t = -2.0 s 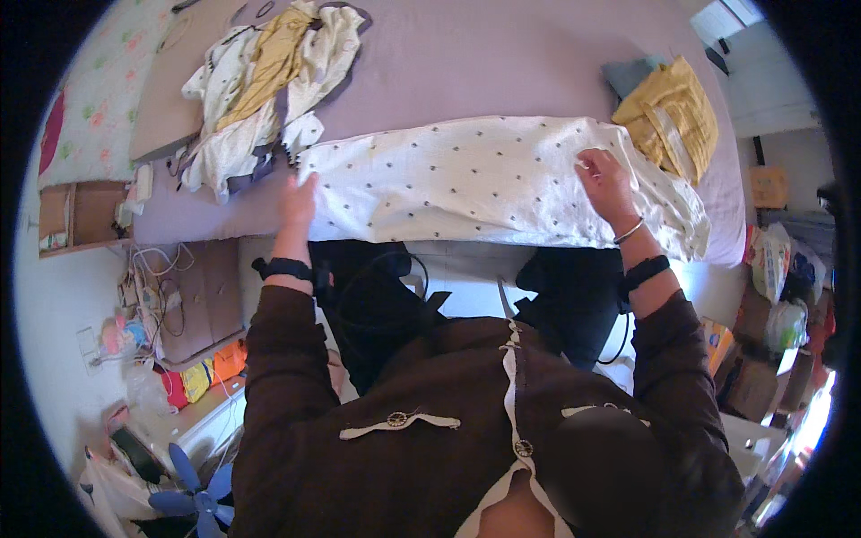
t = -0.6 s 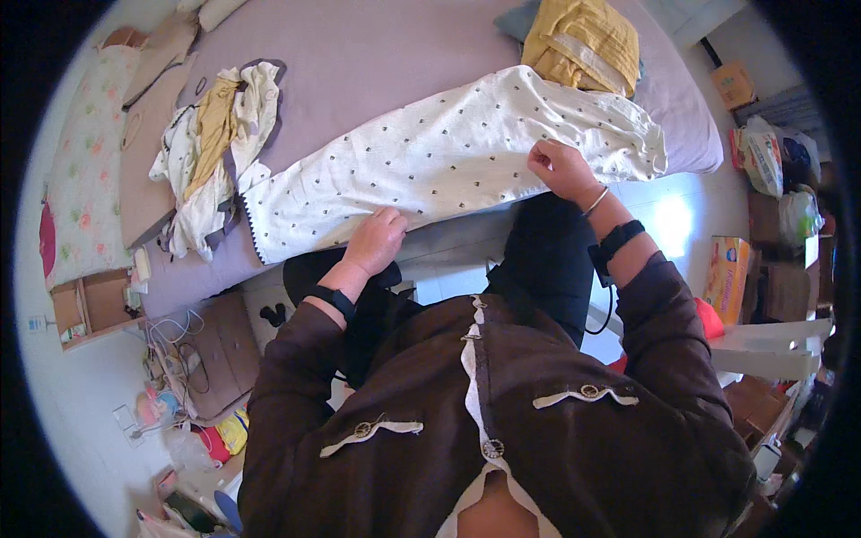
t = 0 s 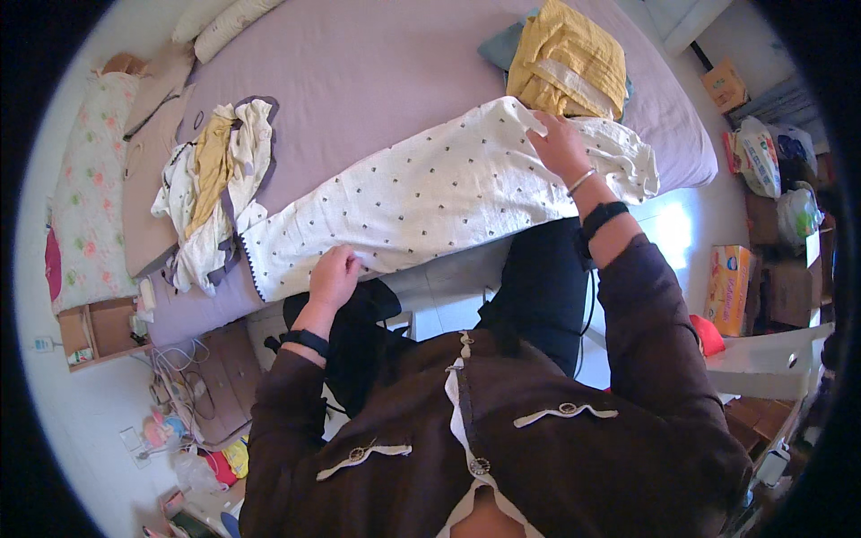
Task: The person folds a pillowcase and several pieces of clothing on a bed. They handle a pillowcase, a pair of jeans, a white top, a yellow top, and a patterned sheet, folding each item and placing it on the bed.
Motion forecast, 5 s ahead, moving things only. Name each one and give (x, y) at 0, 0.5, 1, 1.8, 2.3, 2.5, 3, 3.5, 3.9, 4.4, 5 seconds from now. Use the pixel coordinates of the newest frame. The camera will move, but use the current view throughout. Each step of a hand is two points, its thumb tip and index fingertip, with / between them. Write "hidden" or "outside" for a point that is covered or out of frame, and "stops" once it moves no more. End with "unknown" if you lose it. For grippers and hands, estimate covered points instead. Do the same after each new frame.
white patterned pajama pants: (444, 191) (444, 191) (445, 200) (390, 215) (392, 221) (389, 219) (382, 222) (443, 196) (434, 197) (445, 199) (466, 187)
left hand: (360, 264)/(352, 263) (337, 279)/(327, 281) (271, 270)/(262, 265) (154, 307)/(161, 296) (200, 322)/(208, 315) (194, 321)/(202, 314) (174, 316)/(182, 304) (458, 176)/(462, 149) (330, 234)/(315, 231) (360, 252)/(361, 248) (381, 262)/(373, 257)
right hand: (534, 133)/(540, 118) (521, 101)/(529, 96) (552, 146)/(562, 127) (576, 151)/(574, 153) (546, 146)/(563, 151) (549, 131)/(560, 134) (549, 141)/(559, 128) (556, 134)/(542, 142) (526, 159)/(532, 160) (526, 152)/(536, 136) (330, 200)/(340, 193)

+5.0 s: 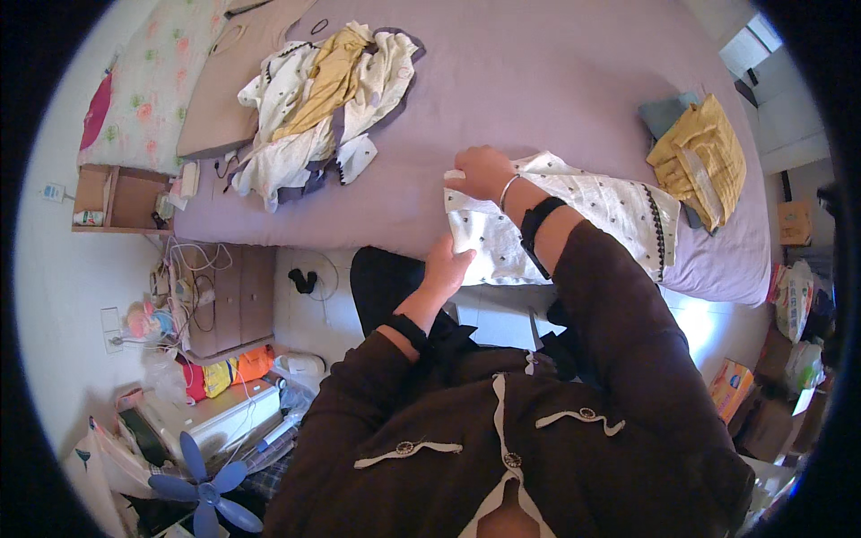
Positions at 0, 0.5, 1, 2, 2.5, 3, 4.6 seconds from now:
white patterned pajama pants: (565, 215) (557, 216) (553, 226) (604, 222) (584, 202) (547, 219) (554, 198)
left hand: (472, 253)/(464, 244) (468, 255)/(466, 266) (449, 242)/(454, 247) (594, 223)/(585, 205) (553, 197)/(551, 191) (498, 223)/(495, 227) (485, 234)/(483, 234)
right hand: (452, 171)/(462, 168) (466, 144)/(468, 136) (655, 220)/(672, 201) (677, 248)/(661, 245) (623, 245)/(626, 249) (575, 147)/(582, 151) (599, 197)/(587, 184)

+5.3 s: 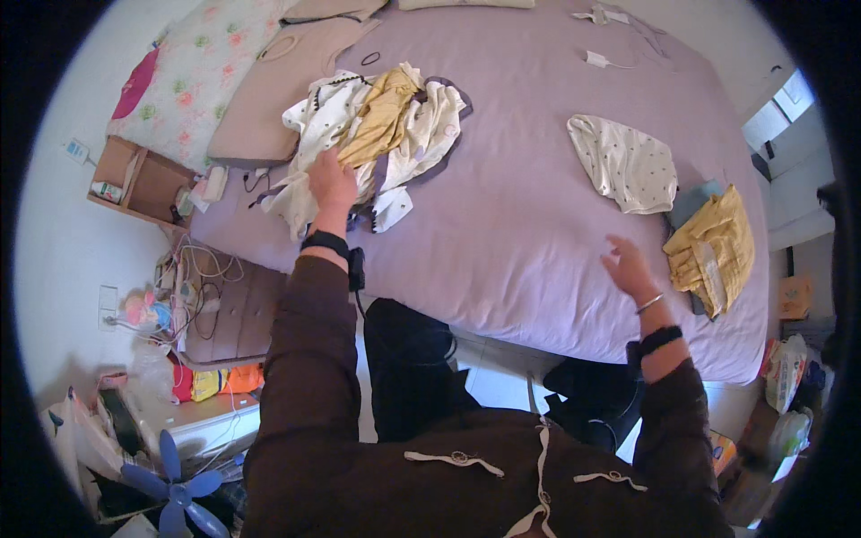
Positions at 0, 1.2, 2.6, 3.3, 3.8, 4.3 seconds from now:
yellow shorts: (379, 118) (575, 322) (622, 287) (594, 373) (581, 387) (624, 348)
left hand: (348, 165)/(339, 157) (560, 310)/(558, 301) (446, 282)/(465, 208) (548, 393)/(582, 382) (491, 382)/(506, 360) (541, 294)/(551, 282)
right hand: (604, 258)/(610, 235) (597, 305)/(586, 292) (748, 262)/(736, 244) (623, 343)/(609, 310) (645, 321)/(643, 319) (752, 340)/(762, 336)

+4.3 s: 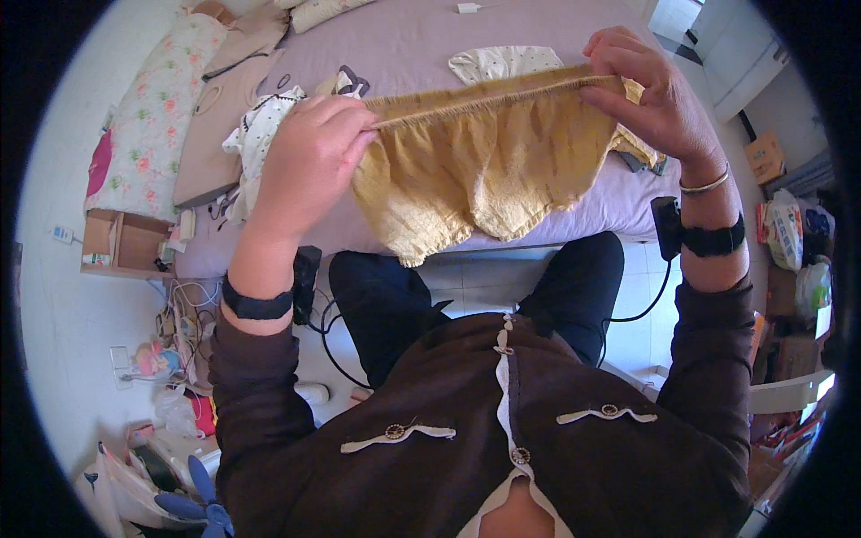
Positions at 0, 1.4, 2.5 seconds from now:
yellow shorts: (482, 159) (454, 144) (461, 162)
left hand: (366, 132)/(366, 120) (251, 138)/(257, 116) (428, 110)/(431, 76)
right hand: (590, 82)/(605, 77) (637, 73)/(639, 62) (509, 112)/(486, 69)

